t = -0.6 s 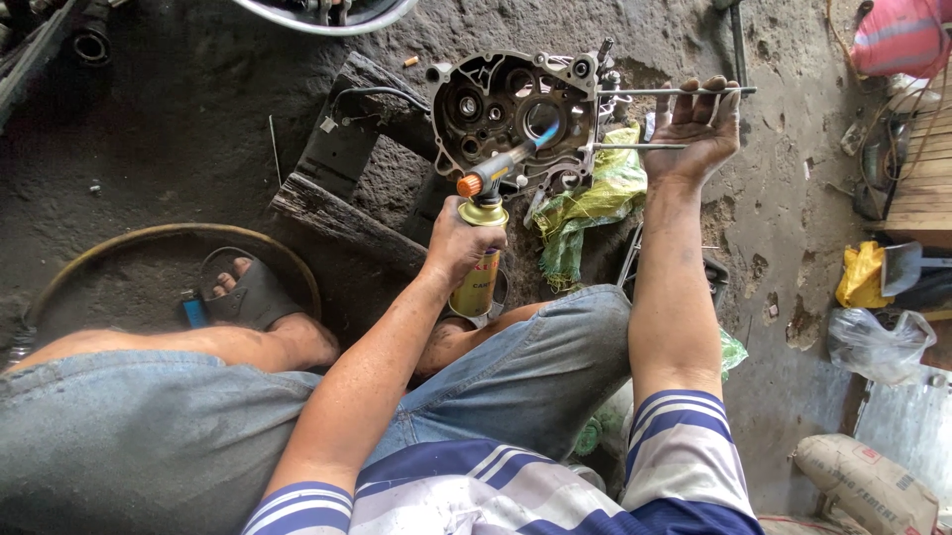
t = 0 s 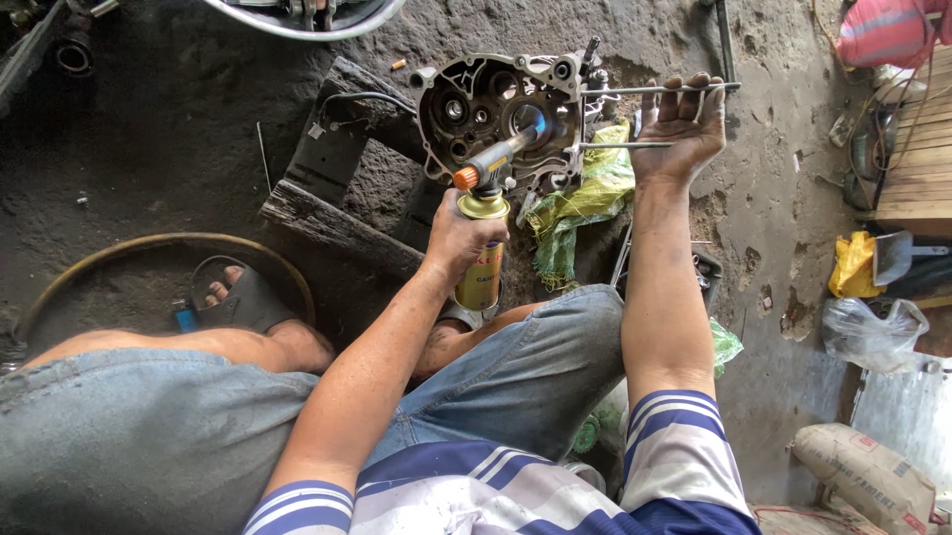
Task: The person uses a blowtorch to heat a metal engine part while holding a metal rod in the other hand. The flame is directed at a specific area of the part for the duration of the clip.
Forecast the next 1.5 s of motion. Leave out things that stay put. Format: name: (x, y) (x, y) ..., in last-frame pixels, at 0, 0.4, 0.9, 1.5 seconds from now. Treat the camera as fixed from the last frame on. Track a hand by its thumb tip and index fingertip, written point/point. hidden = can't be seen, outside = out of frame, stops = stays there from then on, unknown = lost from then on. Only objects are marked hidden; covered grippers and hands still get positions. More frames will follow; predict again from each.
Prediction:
blowtorch with yellow gas canister: (480, 220) (479, 214) (470, 216) (461, 226)
left hand: (503, 231)/(484, 199) (500, 224)/(486, 197) (490, 223)/(467, 195) (482, 235)/(467, 210)

